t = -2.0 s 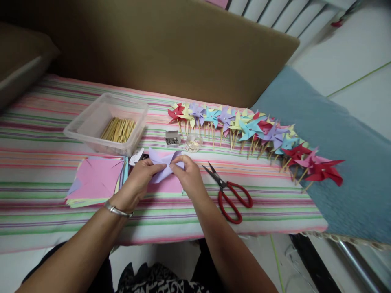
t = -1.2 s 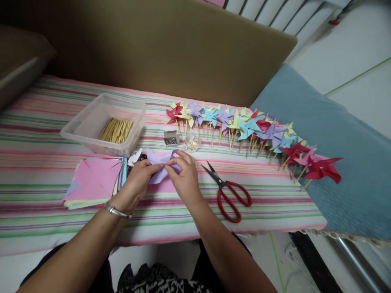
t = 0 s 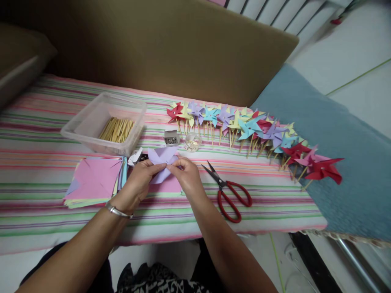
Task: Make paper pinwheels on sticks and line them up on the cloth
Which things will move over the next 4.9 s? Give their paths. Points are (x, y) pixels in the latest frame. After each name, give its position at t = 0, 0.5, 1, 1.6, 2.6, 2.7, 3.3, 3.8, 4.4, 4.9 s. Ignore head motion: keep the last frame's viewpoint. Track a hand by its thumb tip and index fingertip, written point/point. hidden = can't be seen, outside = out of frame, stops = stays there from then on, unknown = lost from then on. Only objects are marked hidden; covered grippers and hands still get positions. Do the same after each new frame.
lavender paper pinwheel: (164, 164) (167, 165) (168, 166) (161, 159) (159, 159) (159, 160) (164, 164) (165, 164) (167, 166) (170, 175)
left hand: (169, 163)/(167, 162) (169, 165)/(167, 164) (170, 166)/(168, 165) (165, 158)/(163, 154) (161, 157)/(159, 153) (162, 159)/(160, 154) (169, 164)/(166, 162) (169, 163)/(168, 160) (170, 167)/(168, 165) (172, 176)/(172, 170)
right hand: (168, 165)/(171, 169) (179, 159)/(179, 152) (188, 154)/(186, 150) (177, 156)/(171, 166) (176, 168)/(169, 167) (173, 171)/(168, 170) (169, 166)/(170, 168) (171, 165)/(171, 167) (176, 160)/(179, 152) (170, 174)/(171, 171)

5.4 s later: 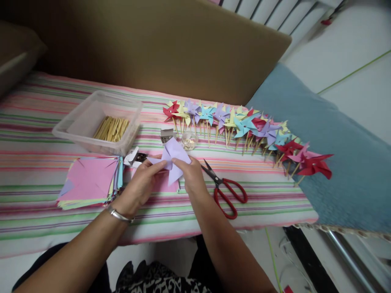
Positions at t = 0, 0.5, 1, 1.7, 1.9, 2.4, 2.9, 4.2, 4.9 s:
lavender paper pinwheel: (172, 160) (164, 160) (152, 155) (154, 158) (155, 161) (158, 161) (158, 163) (159, 166) (161, 165)
left hand: (168, 160)/(166, 155) (166, 160)/(164, 158) (153, 155)/(149, 152) (156, 159)/(153, 156) (158, 161)/(155, 158) (160, 162)/(158, 158) (163, 165)/(161, 161) stops
right hand: (173, 158)/(173, 156) (167, 159)/(168, 156) (168, 169)/(160, 155) (166, 169)/(159, 169) (166, 173)/(159, 173) (165, 166)/(164, 168) (162, 167)/(164, 171) (163, 167)/(168, 173) (164, 167)/(170, 172)

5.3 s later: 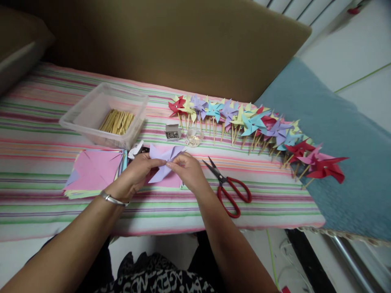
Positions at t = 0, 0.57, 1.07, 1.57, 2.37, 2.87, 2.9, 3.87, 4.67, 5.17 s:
lavender paper pinwheel: (166, 161) (166, 162) (166, 164) (170, 171) (176, 159) (175, 159) (175, 159) (169, 158) (157, 154) (161, 155)
left hand: (170, 162)/(166, 160) (171, 162)/(167, 160) (171, 164)/(166, 162) (172, 175)/(173, 172) (173, 164)/(171, 145) (174, 164)/(168, 166) (174, 163)/(168, 166) (170, 158)/(167, 157) (159, 153)/(157, 150) (164, 156)/(162, 154)
right hand: (167, 162)/(172, 168) (168, 164)/(173, 169) (170, 165)/(175, 166) (175, 174)/(173, 174) (180, 159)/(180, 159) (177, 159)/(177, 157) (177, 159)/(177, 157) (170, 159)/(172, 161) (173, 164)/(164, 157) (167, 162)/(166, 164)

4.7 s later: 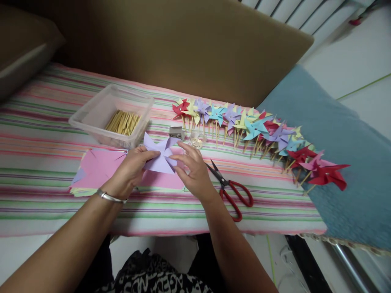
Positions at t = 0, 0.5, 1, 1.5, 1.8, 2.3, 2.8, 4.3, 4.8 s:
lavender paper pinwheel: (162, 155) (166, 156) (168, 159) (169, 160) (169, 159) (171, 158) (172, 159) (154, 148) (168, 159)
left hand: (165, 154)/(162, 151) (169, 158)/(167, 155) (172, 160)/(170, 158) (175, 161)/(172, 159) (174, 159)/(171, 158) (174, 159)/(172, 157) (174, 160)/(172, 159) (153, 152)/(156, 150) (166, 164)/(165, 167)
right hand: (177, 165)/(169, 158) (171, 163)/(171, 165) stops

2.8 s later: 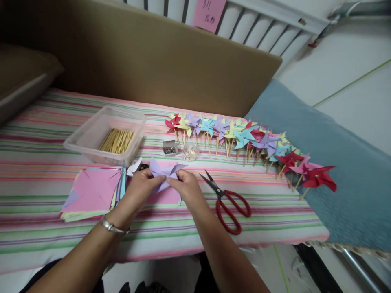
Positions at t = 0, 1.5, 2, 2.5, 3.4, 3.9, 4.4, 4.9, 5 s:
lavender paper pinwheel: (166, 174) (145, 167) (160, 176) (135, 155) (124, 151) (147, 161) (152, 162) (150, 160) (150, 160)
left hand: (167, 175)/(166, 174) (144, 170)/(148, 168) (158, 181)/(157, 184) (135, 156)/(138, 155) (127, 153)/(123, 158) (146, 161)/(147, 160) (153, 163)/(152, 162) (151, 161)/(148, 162) (151, 161)/(147, 162)

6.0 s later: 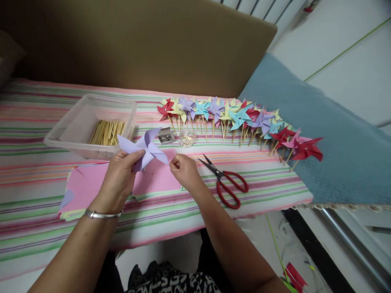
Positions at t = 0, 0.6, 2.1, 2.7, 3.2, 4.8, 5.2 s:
lavender paper pinwheel: (145, 149) (146, 149) (162, 159) (164, 161) (164, 161) (165, 162) (167, 164)
left hand: (147, 151)/(144, 152) (146, 150)/(142, 152) (165, 159)/(162, 156) (167, 161)/(165, 158) (168, 161)/(166, 158) unknown
right hand: (174, 165)/(172, 167) (168, 167)/(168, 169) (168, 165)/(166, 164) (168, 165)/(167, 164) (169, 164)/(167, 165) (166, 160)/(169, 163) (171, 163)/(172, 164)

